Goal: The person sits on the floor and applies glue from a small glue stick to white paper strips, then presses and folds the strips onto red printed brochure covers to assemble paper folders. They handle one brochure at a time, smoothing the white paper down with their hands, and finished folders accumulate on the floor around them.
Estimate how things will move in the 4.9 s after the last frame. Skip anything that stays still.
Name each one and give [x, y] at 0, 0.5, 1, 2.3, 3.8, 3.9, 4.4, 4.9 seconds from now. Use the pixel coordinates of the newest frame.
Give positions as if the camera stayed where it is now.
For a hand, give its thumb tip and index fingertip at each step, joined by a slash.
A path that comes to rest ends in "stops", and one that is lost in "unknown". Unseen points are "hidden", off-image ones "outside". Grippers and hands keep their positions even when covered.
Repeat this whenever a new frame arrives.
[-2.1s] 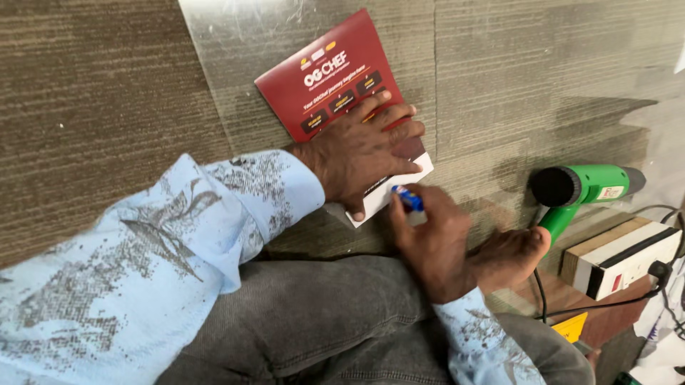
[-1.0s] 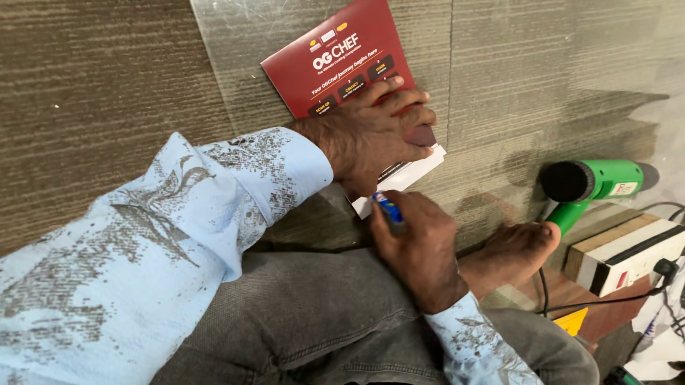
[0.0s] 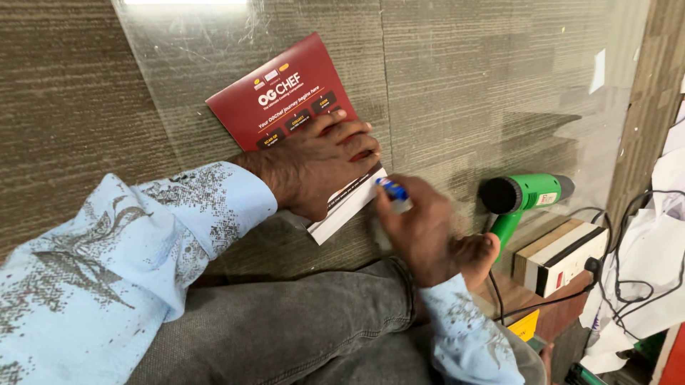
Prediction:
blue glue stick: [392, 189] [407, 192] [450, 117] hidden [444, 194] stops
red and white printed brochure: [298, 128] [325, 128] [250, 45] [414, 179] [440, 291] [437, 295] [404, 345] outside
left hand: [325, 204]/[375, 159] [361, 200]/[398, 157] [296, 134]/[352, 65] [356, 32]/[377, 14] [381, 218]/[347, 175] [379, 210]/[354, 161] [396, 233]/[375, 187] [434, 363]/[444, 322]
right hand: [382, 188]/[393, 176] [402, 187]/[411, 177] [438, 110]/[447, 88] [491, 196]/[528, 182] [530, 349]/[545, 296] [527, 352]/[537, 297] [461, 348]/[490, 278] outside/[451, 318]

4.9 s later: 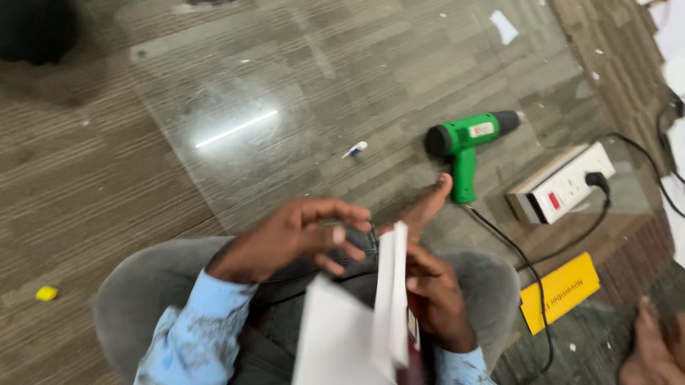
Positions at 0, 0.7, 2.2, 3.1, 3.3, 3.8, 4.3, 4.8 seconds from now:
red and white printed brochure: [364, 321] [392, 360] [347, 329] [377, 294] [379, 293] [378, 287] [370, 263] [352, 274]
left hand: [341, 237]/[361, 220] [375, 315]/[382, 269] [330, 233]/[343, 221] [326, 250]/[348, 237] [333, 252]/[353, 240] [330, 248]/[355, 230] [335, 256]/[333, 234] [316, 254]/[319, 244]
right hand: [411, 286]/[389, 229] [519, 325]/[475, 264] outside [425, 277]/[461, 244] [429, 272]/[464, 238] [427, 263]/[443, 235] [415, 246]/[424, 226] [410, 258]/[415, 243]

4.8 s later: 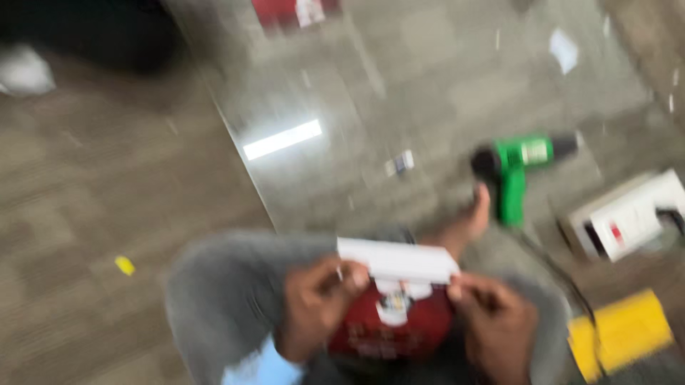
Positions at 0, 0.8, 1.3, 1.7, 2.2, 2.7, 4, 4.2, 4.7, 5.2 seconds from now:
red and white printed brochure: [394, 299] [402, 303] [406, 298] [410, 292] [410, 284] [402, 280] [411, 294] [401, 293] [395, 312] outside
left hand: [363, 275]/[366, 267] [360, 288]/[367, 280] [390, 303]/[389, 295] [393, 305]/[391, 292] [394, 317]/[386, 304] [383, 315]/[370, 301] [392, 319]/[392, 295] [380, 319]/[380, 305] [375, 356]/[353, 254] outside/[403, 370]
right hand: [453, 289]/[459, 275] [458, 306]/[462, 289] [459, 308]/[463, 296] [464, 312]/[474, 301] [444, 319]/[474, 309] [444, 324]/[480, 291] [417, 321]/[440, 274] [430, 323]/[429, 296] [442, 346]/[439, 326] outside/[463, 379]

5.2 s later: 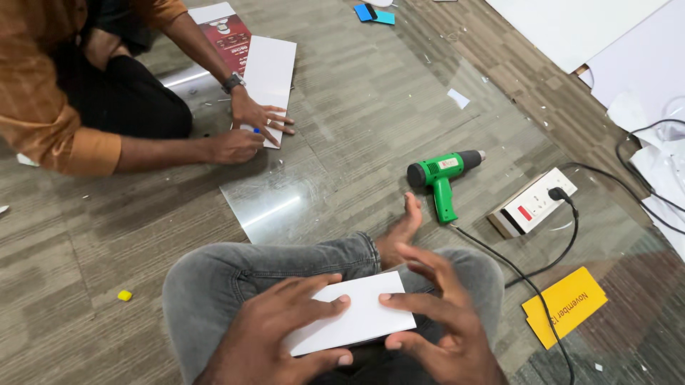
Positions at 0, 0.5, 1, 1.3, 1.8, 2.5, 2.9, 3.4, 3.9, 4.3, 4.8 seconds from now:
red and white printed brochure: [348, 313] [351, 339] [360, 324] [361, 310] outside outside stops
red and white printed brochure: [268, 88] [268, 88] [268, 88] [268, 88] [268, 88] [268, 88] [268, 88] [323, 150] [321, 211] [299, 259] [322, 277]
left hand: [346, 366]/[345, 303] [336, 328]/[333, 305] [336, 318]/[334, 311] [340, 315]/[339, 306] [66, 383]/[79, 370] [241, 192]/[233, 180] [264, 210]/[255, 207] [307, 207]/[310, 194] [323, 276]/[327, 251] [277, 315]/[275, 305] [291, 325]/[279, 289]
right hand: [392, 346]/[391, 302] [374, 319]/[375, 303] [364, 320]/[367, 307] [369, 305]/[368, 280] [356, 281]/[328, 257] [354, 265]/[346, 250] [349, 228]/[351, 212] [345, 205]/[349, 181] [345, 190]/[341, 209] [334, 205]/[333, 197] [389, 301]/[369, 292]

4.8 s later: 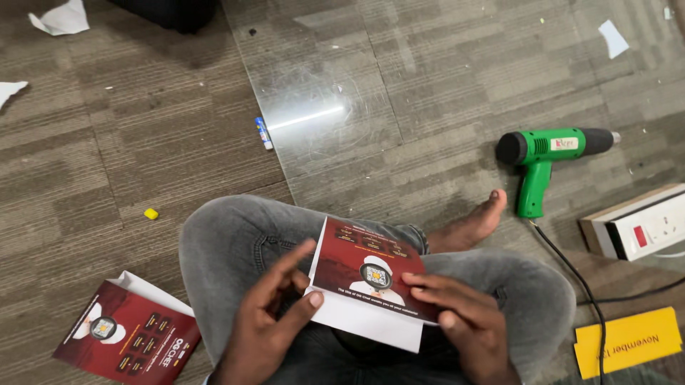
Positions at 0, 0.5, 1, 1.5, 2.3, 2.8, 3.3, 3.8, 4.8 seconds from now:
red and white printed brochure: [369, 280] [337, 308] [315, 287] [334, 284] [346, 279] [347, 282] [365, 285] [384, 282] [404, 268]
left hand: [318, 299]/[311, 251] [329, 280]/[337, 274] [333, 251]/[327, 224] [285, 278]/[292, 256] [288, 278]/[292, 237] [306, 287]/[313, 273] [317, 292]/[321, 280] [380, 293]/[374, 274] [399, 303]/[386, 293]
right hand: [441, 315]/[417, 289] [366, 342]/[369, 317] [338, 297]/[356, 244] [402, 276]/[409, 249] [406, 268]/[418, 247] [417, 285]/[425, 268] [438, 302]/[437, 283] [465, 295]/[473, 278] [419, 309]/[441, 286]

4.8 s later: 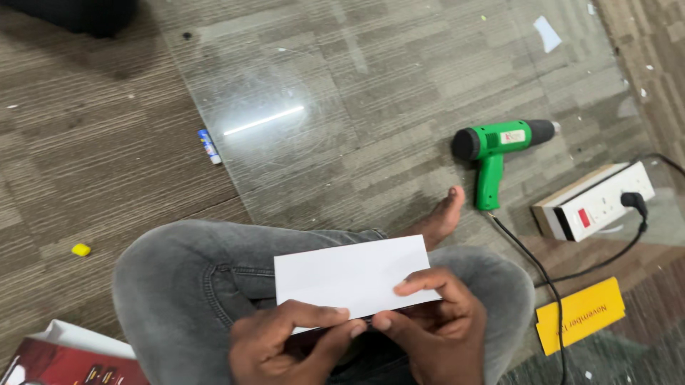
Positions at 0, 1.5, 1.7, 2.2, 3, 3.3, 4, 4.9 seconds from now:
red and white printed brochure: [353, 289] [366, 295] [364, 289] [357, 292] [354, 287] [350, 285] [333, 294] [353, 287]
left hand: [356, 321]/[342, 312] [317, 321]/[349, 299] [333, 313]/[347, 295] [337, 320]/[342, 302] [330, 317]/[340, 306] [345, 316]/[338, 305] [322, 322]/[312, 320] [300, 314]/[314, 261]
right hand: [382, 319]/[402, 292] [429, 286]/[417, 275] [421, 292]/[413, 277] [419, 296]/[407, 285] [390, 323]/[395, 293] [380, 311]/[391, 299] [400, 318]/[384, 293] [388, 310]/[403, 294]

